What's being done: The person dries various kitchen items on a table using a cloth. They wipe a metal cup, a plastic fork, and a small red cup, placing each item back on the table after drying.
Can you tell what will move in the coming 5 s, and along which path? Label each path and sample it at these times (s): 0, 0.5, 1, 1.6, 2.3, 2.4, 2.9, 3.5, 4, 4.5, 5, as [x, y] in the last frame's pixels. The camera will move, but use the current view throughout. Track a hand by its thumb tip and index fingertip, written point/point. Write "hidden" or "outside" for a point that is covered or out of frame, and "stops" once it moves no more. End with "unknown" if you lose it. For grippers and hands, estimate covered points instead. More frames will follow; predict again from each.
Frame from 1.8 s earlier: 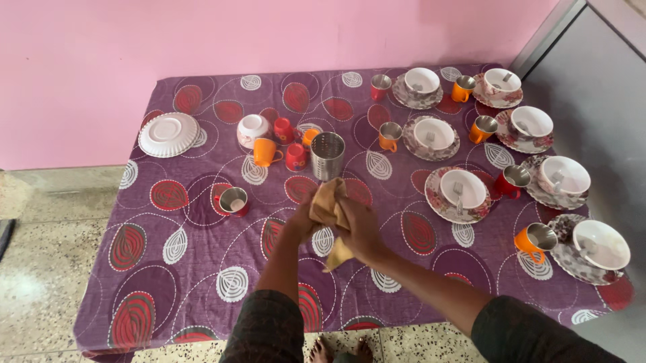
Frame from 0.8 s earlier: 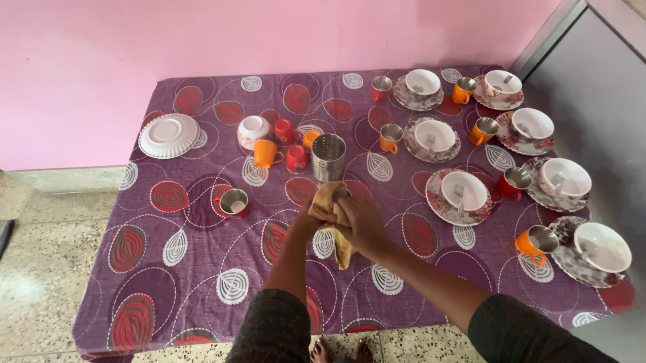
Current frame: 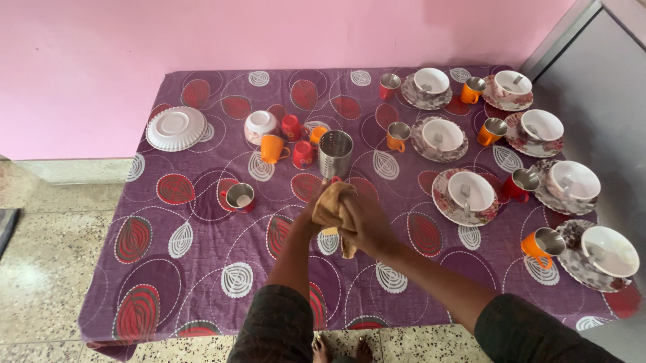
yellow-tan cloth: [333, 210] [351, 231] [328, 200] [360, 252] [351, 245] [349, 239] [350, 230] [350, 236] [340, 211] [339, 240] [345, 241]
red cup with steel lining: [333, 183] [349, 204] [343, 209] [337, 214] [335, 203] [334, 202] [347, 195] [337, 198] [336, 203] stops
left hand: [348, 221]/[351, 188] [341, 191]/[354, 197] [333, 193]/[340, 194] [332, 191]/[342, 197] [315, 183]/[345, 193] [332, 188]/[339, 206] [340, 188]/[336, 188] [340, 194]/[339, 188] [338, 181]/[347, 189] [333, 194]/[343, 198] [338, 193]/[341, 196]
right hand: [338, 231]/[340, 196] [369, 183]/[369, 180] [332, 215]/[338, 184] [337, 216]/[349, 181] [333, 216]/[342, 189] [336, 202]/[340, 193] [358, 192]/[365, 183] [348, 200]/[353, 191] [355, 220]/[349, 202] [348, 206]/[355, 189] [350, 208]/[346, 208]

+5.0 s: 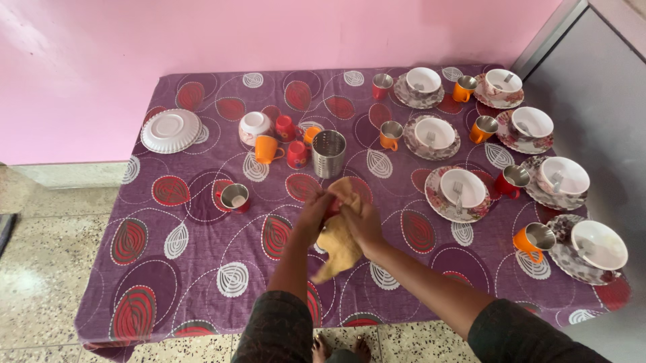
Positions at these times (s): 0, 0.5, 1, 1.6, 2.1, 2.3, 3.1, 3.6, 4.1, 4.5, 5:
yellow-tan cloth: [338, 239] [326, 213] [349, 225] [316, 200] [342, 225] [346, 235] [346, 245] [330, 229] [343, 220] stops
red cup with steel lining: [332, 206] [335, 201] [339, 197] [331, 200] [325, 203] [328, 201] [329, 192] [329, 186] [274, 193] [320, 190] [383, 183]
left hand: [331, 192]/[334, 195] [334, 191]/[344, 194] [329, 188]/[345, 187] [323, 195]/[333, 185] [318, 198]/[331, 196] [319, 195]/[329, 198] [315, 187]/[334, 202] [324, 185]/[326, 186] [290, 194]/[269, 186] [328, 196]/[312, 171] [389, 195]/[375, 164]
right hand: [342, 206]/[339, 206] [332, 229]/[335, 194] [353, 183]/[348, 185] [327, 227]/[322, 192] [343, 183]/[345, 181] [336, 196]/[332, 177] [333, 231]/[323, 191] [324, 200]/[323, 189] [300, 219]/[295, 187] [324, 212]/[322, 170] [382, 204]/[390, 163]

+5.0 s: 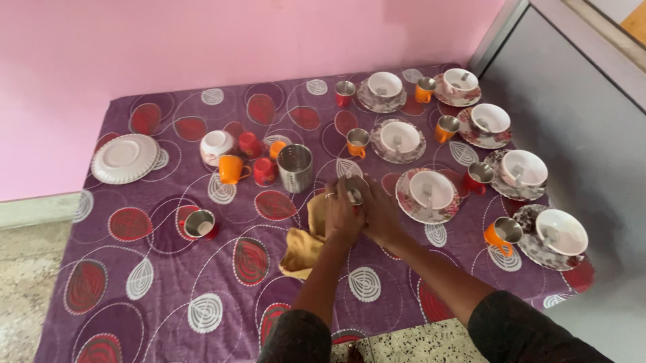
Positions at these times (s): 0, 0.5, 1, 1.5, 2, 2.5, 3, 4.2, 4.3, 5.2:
red cup with steel lining: [352, 195] [381, 196] [381, 198] [374, 203] stops
left hand: [360, 206]/[343, 177] [386, 208]/[370, 184] [385, 209]/[370, 184] [379, 216]/[366, 183] [315, 231]/[298, 203] [204, 260]/[175, 237] [173, 270]/[136, 246] [229, 248]/[211, 217] [239, 251]/[223, 218] [168, 241]/[140, 220]
right hand: [354, 216]/[357, 175] [384, 214]/[393, 179] [383, 216]/[391, 183] [384, 219]/[388, 181] [327, 237]/[330, 196] [225, 254]/[211, 216] [181, 256]/[149, 229] [252, 234]/[226, 205] [258, 239]/[232, 209] [194, 223]/[171, 196]

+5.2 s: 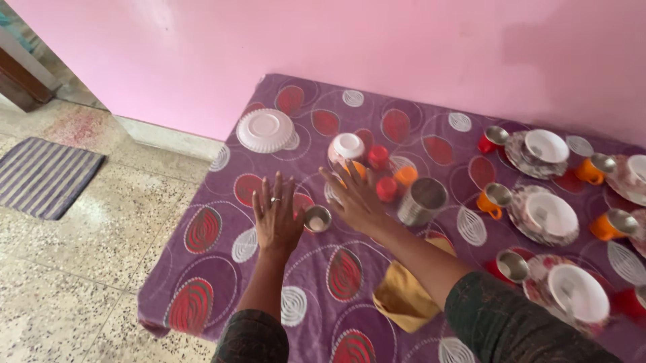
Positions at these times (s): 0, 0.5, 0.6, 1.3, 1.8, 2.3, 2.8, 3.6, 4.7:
yellow-tan cloth: [407, 292] [407, 292] [407, 292] [407, 292] [407, 292] [407, 292] [407, 292] [451, 276] [428, 273]
white scalloped plate: [265, 130] [265, 130] [265, 130] [262, 106] [263, 105] [274, 107] [361, 184] [415, 291] [436, 335]
left hand: [303, 206]/[290, 177] [286, 199]/[275, 168] [286, 190]/[272, 162] [272, 142]/[252, 130] [269, 136]/[249, 127] [273, 148]/[251, 126] [335, 206]/[319, 172] [357, 261]/[349, 244] [392, 260]/[408, 261]
right hand: [329, 201]/[324, 168] [306, 178]/[300, 147] [299, 172]/[293, 142] [288, 129]/[295, 110] [292, 122]/[302, 107] [309, 134]/[319, 115] [375, 204]/[382, 186] [407, 301]/[424, 264] [398, 266]/[413, 241]

